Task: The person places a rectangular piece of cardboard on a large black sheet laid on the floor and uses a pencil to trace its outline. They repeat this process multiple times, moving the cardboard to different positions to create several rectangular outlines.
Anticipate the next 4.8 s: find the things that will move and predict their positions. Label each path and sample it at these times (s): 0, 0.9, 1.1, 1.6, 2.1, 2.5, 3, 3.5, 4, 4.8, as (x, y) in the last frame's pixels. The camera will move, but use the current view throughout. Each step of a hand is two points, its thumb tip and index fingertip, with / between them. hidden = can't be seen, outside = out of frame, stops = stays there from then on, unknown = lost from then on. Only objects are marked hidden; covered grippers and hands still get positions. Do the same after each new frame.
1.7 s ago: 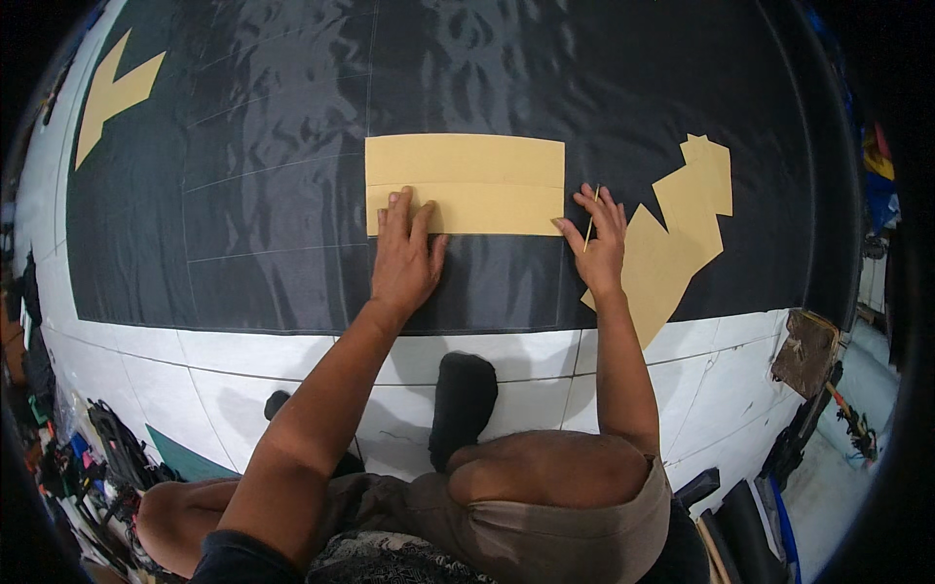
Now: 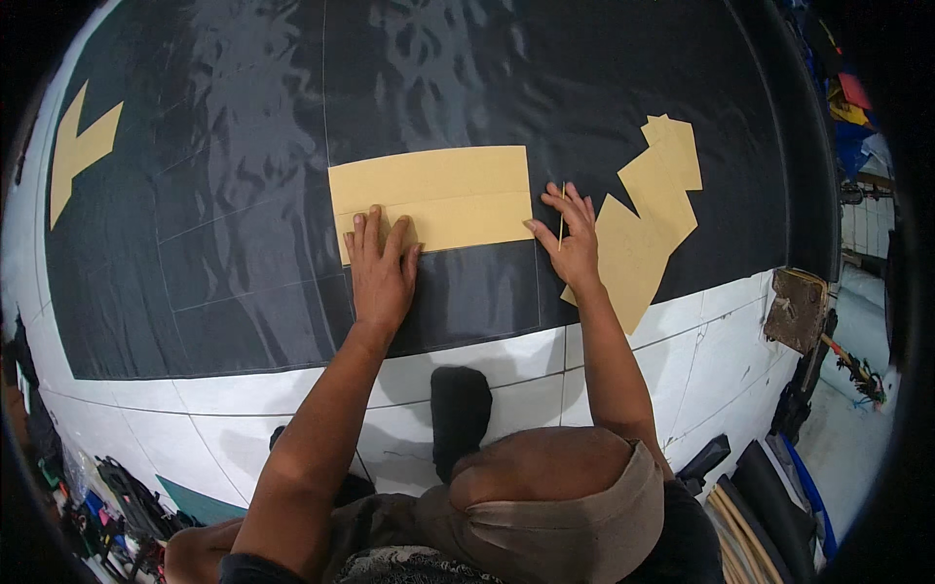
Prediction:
rectangular yellow cardboard template: (431, 199) (438, 198) (438, 197) (437, 196) (439, 199) (434, 201) (434, 196) (434, 196) (433, 195) (400, 130)
thin yellow pencil: (562, 216) (569, 220) (569, 219) (441, 149) (357, 159) (400, 150) (552, 146) (540, 149) (515, 166) (471, 198)
left hand: (413, 248)/(401, 218) (425, 245)/(409, 216) (425, 245)/(406, 213) (422, 239)/(391, 196) (425, 241)/(391, 190) (423, 242)/(391, 186) (421, 240)/(416, 182) (418, 243)/(414, 180) (418, 240)/(414, 179) (420, 160)/(403, 158)
right hand: (529, 224)/(543, 198) (538, 222)/(551, 198) (539, 221)/(551, 196) (429, 157)/(418, 145) (346, 158)/(350, 156) (387, 153)/(388, 150) (542, 139)/(535, 142) (536, 146)/(534, 144) (536, 230)/(536, 221) (458, 201)/(459, 176)

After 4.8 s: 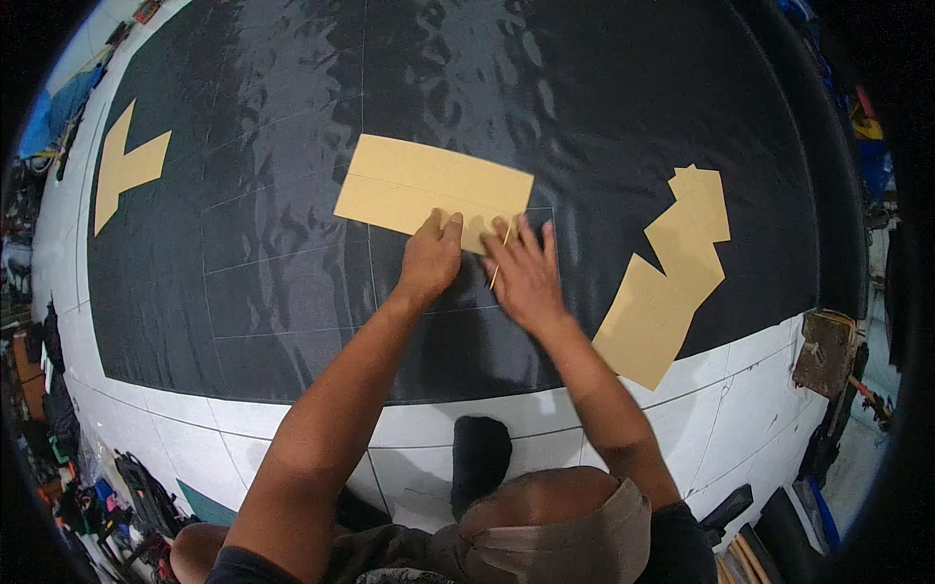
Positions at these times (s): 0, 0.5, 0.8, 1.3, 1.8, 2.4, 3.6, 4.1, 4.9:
rectangular yellow cardboard template: (434, 190) (455, 168) stops
thin yellow pencil: (500, 258) (576, 179) (578, 185) (583, 190) (586, 187) (585, 192) (447, 111) (385, 133) (568, 123)
left hand: (453, 221)/(438, 216) (452, 208)/(442, 181) (452, 212)/(443, 186) (459, 212)/(450, 184) (463, 212)/(452, 185) (461, 214)/(451, 185) (461, 212)/(429, 167) (461, 214)/(427, 170) (455, 220)/(443, 153)
right hand: (487, 262)/(489, 237) (555, 187)/(559, 169) (552, 196)/(560, 176) (556, 199)/(563, 177) (561, 199)/(568, 178) (559, 200)/(567, 178) (436, 114)/(434, 114) (381, 133)/(378, 133) (558, 117)/(554, 124)

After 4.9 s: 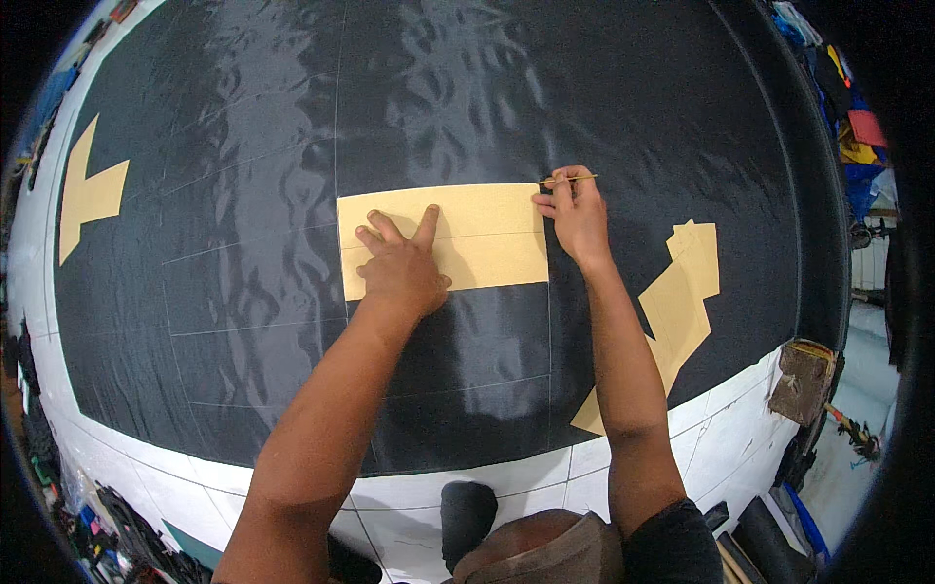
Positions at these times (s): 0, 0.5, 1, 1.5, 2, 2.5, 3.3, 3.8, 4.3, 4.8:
rectangular yellow cardboard template: (443, 238) (444, 238) (446, 236) (428, 168) (416, 162) (416, 162) (441, 139) (428, 127) (438, 143) (433, 146)
thin yellow pencil: (568, 178) (548, 190) (588, 279) (580, 277) (578, 269) (678, 332) (538, 194) (541, 156) (578, 159) (575, 161)
left hand: (440, 285)/(427, 207) (441, 284)/(428, 206) (441, 280)/(422, 205) (422, 180)/(408, 190) (353, 318)/(330, 264) (369, 312)/(350, 263) (353, 327)/(333, 286) (419, 200)/(402, 161) (427, 194)/(404, 160) (429, 197)/(403, 162)
right hand: (559, 172)/(552, 177) (547, 201)/(550, 193) (576, 278)/(572, 265) (564, 273)/(562, 260) (565, 270)/(568, 262) (657, 318)/(663, 337) (502, 206)/(511, 186) (510, 173)/(517, 155) (536, 176)/(562, 164) (536, 180)/(557, 161)

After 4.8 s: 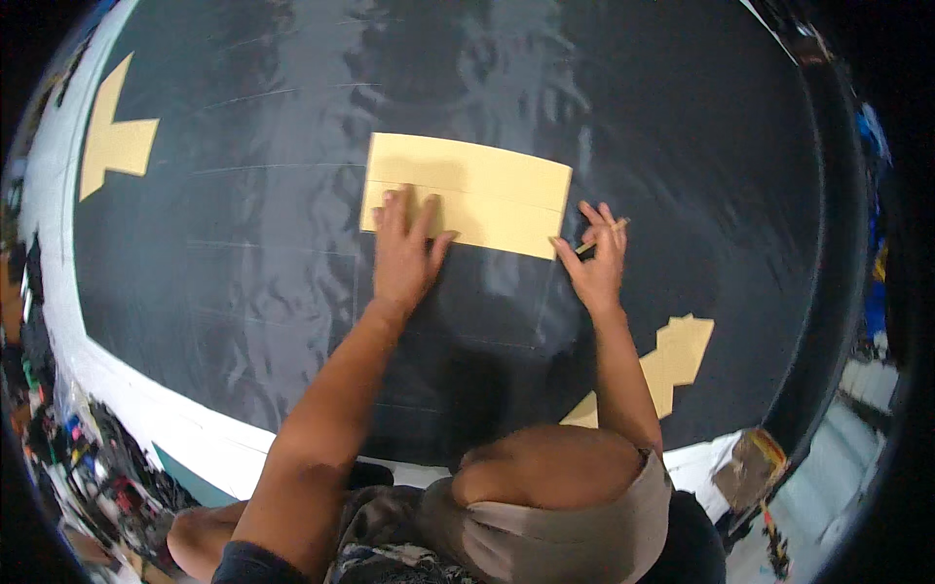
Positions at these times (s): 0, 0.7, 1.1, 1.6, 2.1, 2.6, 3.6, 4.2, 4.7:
rectangular yellow cardboard template: (467, 193) (476, 193) (472, 195) (474, 194) (469, 192) (468, 191) (468, 198) (472, 195) (488, 110)
thin yellow pencil: (602, 237) (612, 239) (612, 243) (610, 236) (432, 125) (419, 129) (582, 177) (605, 258) (542, 197)
right hand: (559, 242)/(586, 230) (568, 244)/(595, 216) (566, 247)/(594, 241) (569, 239)/(597, 232) (429, 124)/(424, 126) (411, 132)/(411, 130) (581, 182)/(582, 175) (601, 258)/(592, 251) (515, 204)/(518, 187)

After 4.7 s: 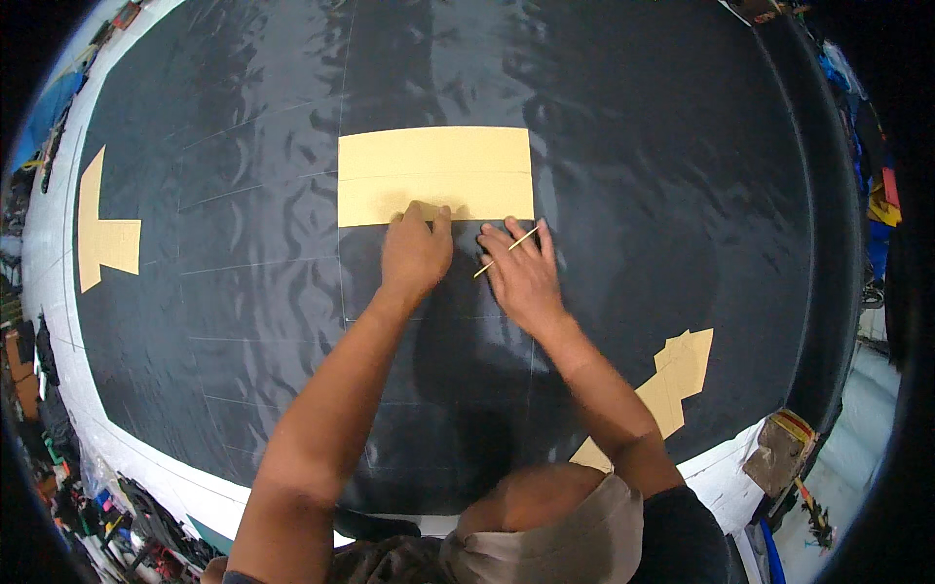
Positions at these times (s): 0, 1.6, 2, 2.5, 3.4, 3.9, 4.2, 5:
thin yellow pencil: (505, 251) (581, 201) (580, 199) (577, 199) (358, 127) (400, 121) (546, 121) (536, 135)
left hand: (435, 210)/(413, 213) (440, 215)/(415, 190) (438, 217)/(411, 192) (440, 217)/(408, 192) (442, 219)/(396, 156) (442, 219)/(400, 153) (441, 219)/(422, 150) (434, 223)/(418, 152)
right hand: (480, 264)/(480, 246) (544, 210)/(558, 193) (538, 211)/(554, 192) (536, 211)/(552, 194) (354, 126)/(355, 128) (394, 120)/(395, 119) (533, 118)/(530, 124) (533, 141)/(533, 133)

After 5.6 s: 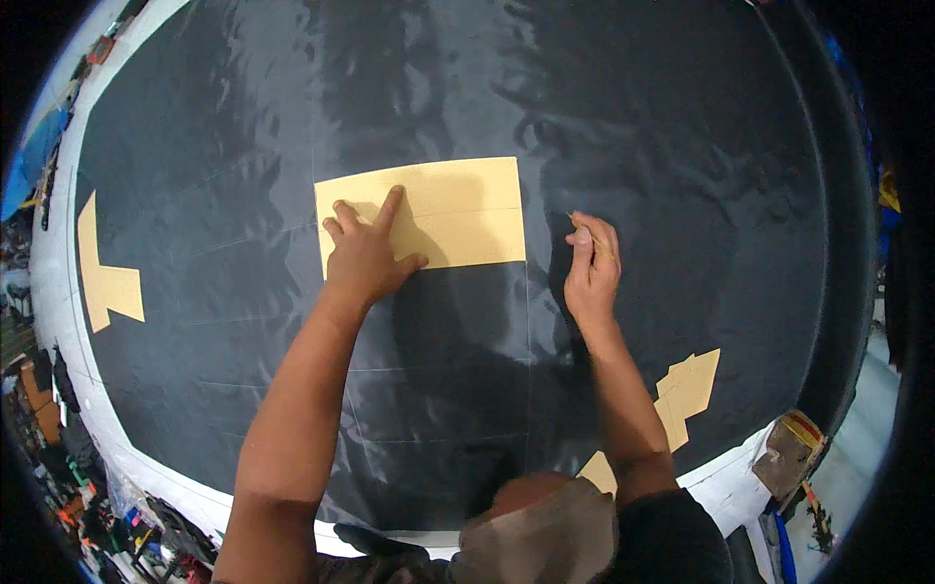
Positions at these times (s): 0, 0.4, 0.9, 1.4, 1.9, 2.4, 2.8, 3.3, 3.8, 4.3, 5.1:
rectangular yellow cardboard template: (421, 215) (377, 170) (391, 155) (396, 132) (404, 121) stops
thin yellow pencil: (581, 228) (578, 233) (595, 199) (586, 152) (564, 142) (569, 139) (572, 139) (577, 142) (570, 140) (511, 98) (332, 98)
left hand: (418, 266)/(395, 191) (396, 203)/(336, 199) (303, 228)/(309, 202) (406, 188)/(402, 152) (422, 169)/(415, 136) (426, 174)/(417, 138) (403, 171)/(387, 137) (405, 175)/(388, 144) (398, 175)/(379, 139) (399, 177)/(368, 123) (403, 178)/(361, 124)
right hand: (575, 237)/(569, 223) (559, 225)/(558, 216) (591, 208)/(584, 202) (559, 150)/(572, 139) (516, 160)/(549, 128) (518, 160)/(552, 128) (526, 161)/(556, 127) (532, 162)/(561, 132) (525, 163)/(555, 129) (496, 92)/(513, 76) (326, 97)/(328, 98)

